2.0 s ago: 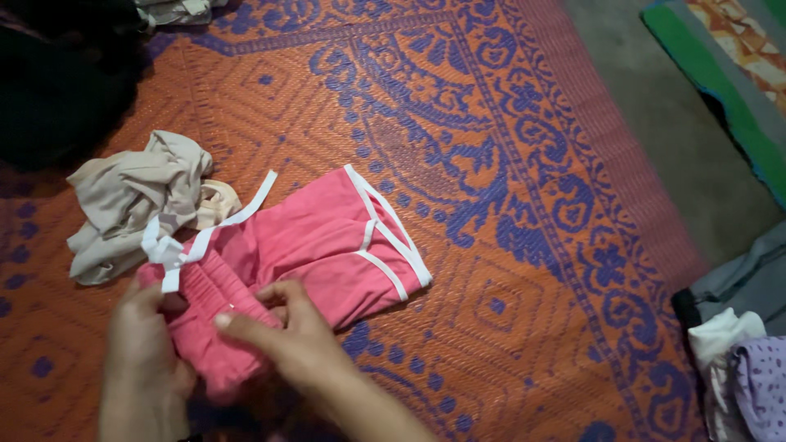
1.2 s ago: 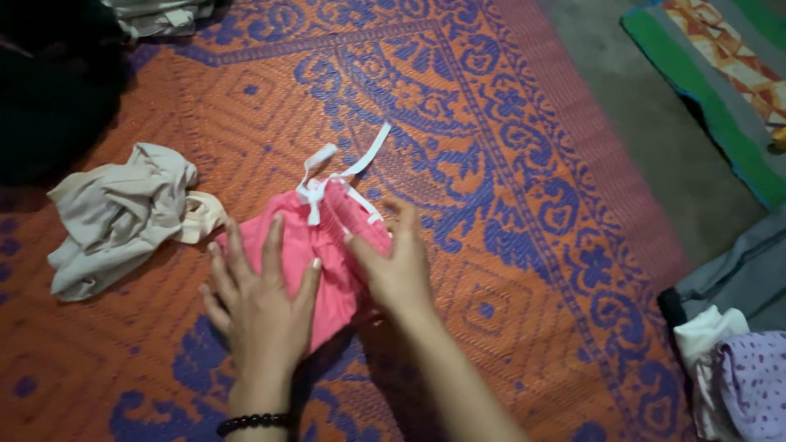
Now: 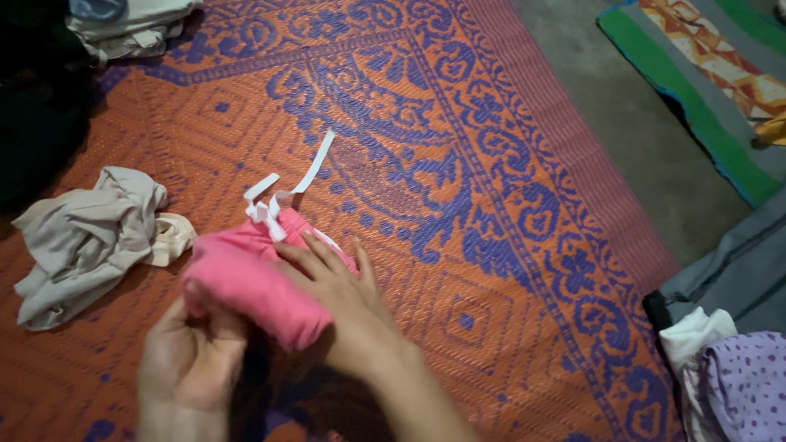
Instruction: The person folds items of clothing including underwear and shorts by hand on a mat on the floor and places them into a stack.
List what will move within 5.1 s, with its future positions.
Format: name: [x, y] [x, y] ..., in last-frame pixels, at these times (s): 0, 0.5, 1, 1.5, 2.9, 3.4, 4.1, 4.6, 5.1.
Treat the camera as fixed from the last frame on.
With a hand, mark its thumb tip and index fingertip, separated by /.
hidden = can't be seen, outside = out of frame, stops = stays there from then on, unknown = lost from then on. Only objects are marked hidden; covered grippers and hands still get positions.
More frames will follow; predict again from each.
pink shorts with white trim: [264, 276] [291, 261] [289, 228] [312, 245] [513, 276] [537, 257] [580, 259] stops
left hand: [183, 281]/[193, 268] [269, 267]/[240, 240] [221, 272]/[233, 269] [312, 277]/[294, 236] [564, 339]/[509, 279] [553, 308]/[510, 279] [277, 361]/[247, 350] [257, 345]/[221, 330] [176, 341]/[148, 323]
right hand: [293, 338]/[269, 258] [313, 255]/[319, 244] [253, 311]/[259, 246] [373, 252]/[410, 231] [661, 417]/[715, 378] [552, 323]/[566, 285] [543, 320]/[576, 282] [520, 339]/[534, 294] [178, 367]/[178, 298]

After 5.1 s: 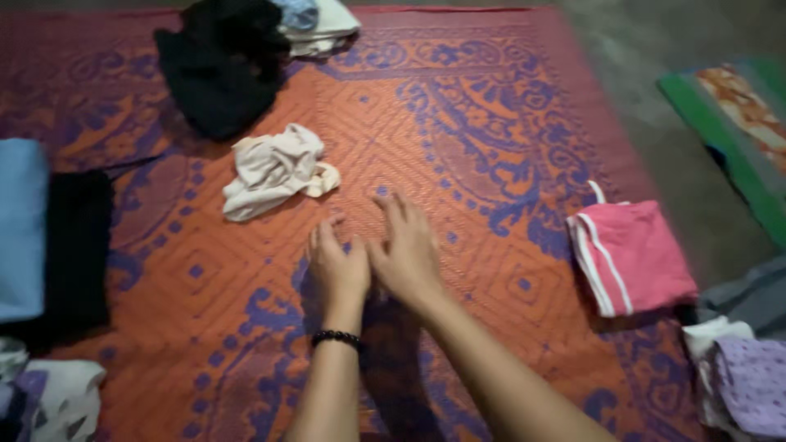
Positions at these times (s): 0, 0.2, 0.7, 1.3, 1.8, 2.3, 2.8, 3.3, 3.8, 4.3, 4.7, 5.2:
pink shorts with white trim: [631, 255] [631, 255] [631, 255] [631, 255] [631, 255] [670, 307] [635, 275] [704, 393] outside outside outside outside
beige undergarment with straps: [278, 171] [278, 171] [278, 171] [271, 180] [292, 206] [340, 223] stops
left hand: [354, 237]/[339, 221] [303, 228]/[293, 217] [265, 220]/[239, 210] [211, 240]/[229, 223] [275, 239]/[277, 221] [485, 267]/[476, 231] [633, 280]/[611, 272] [716, 413]/[704, 384] outside outside outside outside
right hand: [371, 243]/[381, 200] [310, 233]/[310, 190] [265, 234]/[266, 191] [241, 245]/[243, 220] [290, 275]/[295, 262] [601, 279]/[661, 277] [617, 307]/[627, 290] outside outside outside outside outside

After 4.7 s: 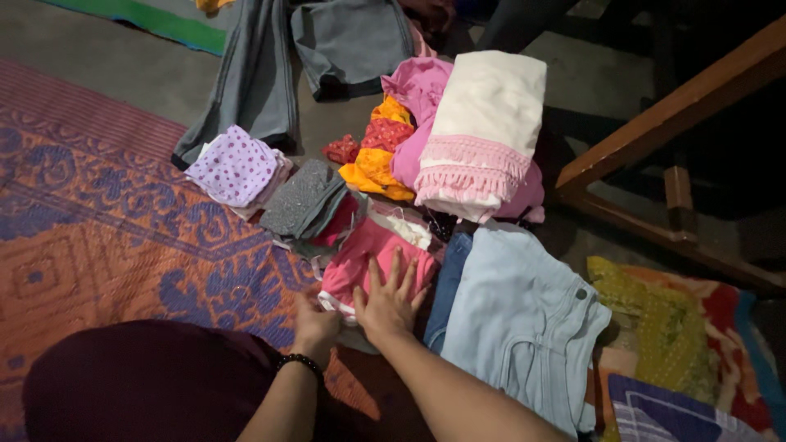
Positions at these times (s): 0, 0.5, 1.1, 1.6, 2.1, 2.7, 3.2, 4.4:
pink shorts with white trim: [375, 264] [385, 270] [346, 299] hidden hidden hidden hidden hidden
left hand: [339, 314]/[322, 290] [345, 317]/[325, 286] [20, 266]/[101, 225] outside outside outside outside outside
right hand: [355, 292]/[374, 257] [346, 351]/[367, 294] outside/[53, 207] outside outside outside outside outside

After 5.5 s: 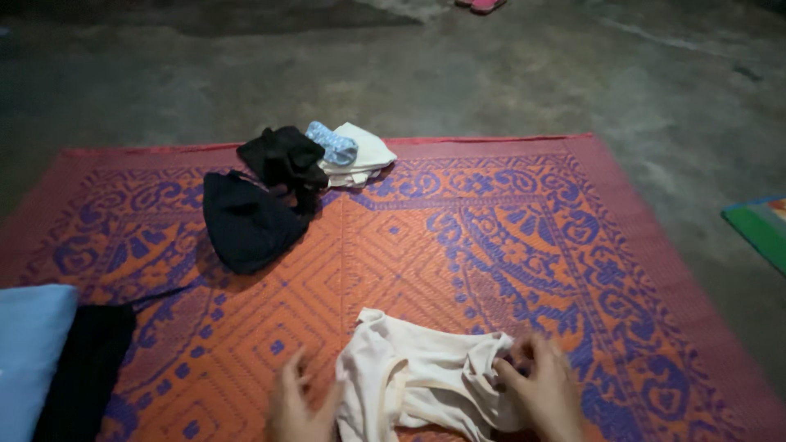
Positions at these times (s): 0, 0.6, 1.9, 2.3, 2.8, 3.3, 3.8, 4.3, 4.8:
beige undergarment with straps: [420, 371] [425, 404] outside hidden hidden hidden hidden hidden hidden
left hand: [340, 381]/[302, 353] [343, 396]/[340, 397] outside unknown
right hand: [498, 365]/[515, 354] [510, 374]/[505, 371] outside unknown

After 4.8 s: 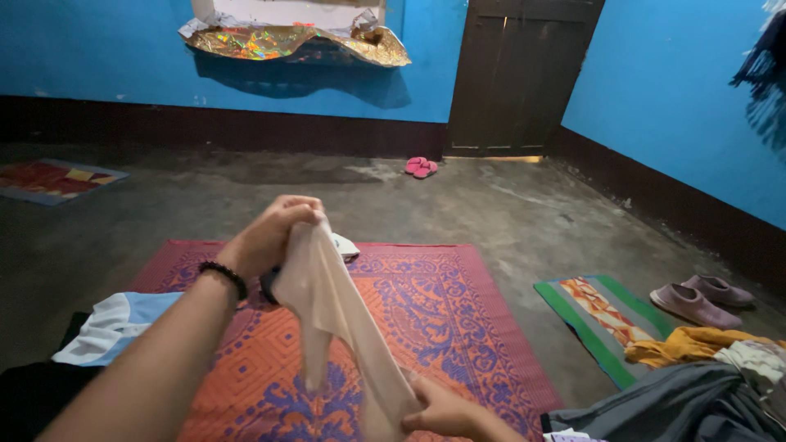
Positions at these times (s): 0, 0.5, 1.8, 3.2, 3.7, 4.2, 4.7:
beige undergarment with straps: [338, 313] [375, 344] [363, 309] [385, 341] [359, 322] [407, 331] [411, 341]
left hand: [319, 221]/[316, 230] [273, 300]/[268, 297] [251, 282]/[254, 276] [262, 355]/[265, 358] [246, 312]/[245, 319] [390, 308]/[377, 297] [392, 306]/[388, 294]
right hand: [406, 423]/[385, 385] [474, 358]/[475, 350] [465, 308]/[469, 293] [494, 297]/[504, 294] [499, 276]/[506, 270] [408, 301]/[414, 292] [397, 311]/[402, 294]

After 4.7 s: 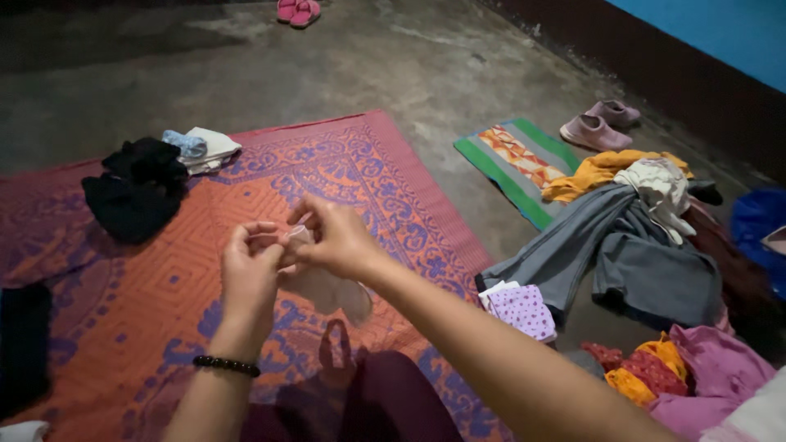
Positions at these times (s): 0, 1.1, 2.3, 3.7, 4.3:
beige undergarment with straps: [322, 282] [281, 267] [296, 271] [290, 264] [251, 269]
left hand: [284, 243]/[275, 227] [224, 252]/[221, 240] [281, 288]/[252, 268] [251, 288]/[244, 290] [206, 290]/[219, 296]
right hand: [291, 251]/[293, 224] [325, 215]/[316, 202] [319, 256]/[325, 225] [302, 251]/[303, 243] [244, 287]/[243, 274]

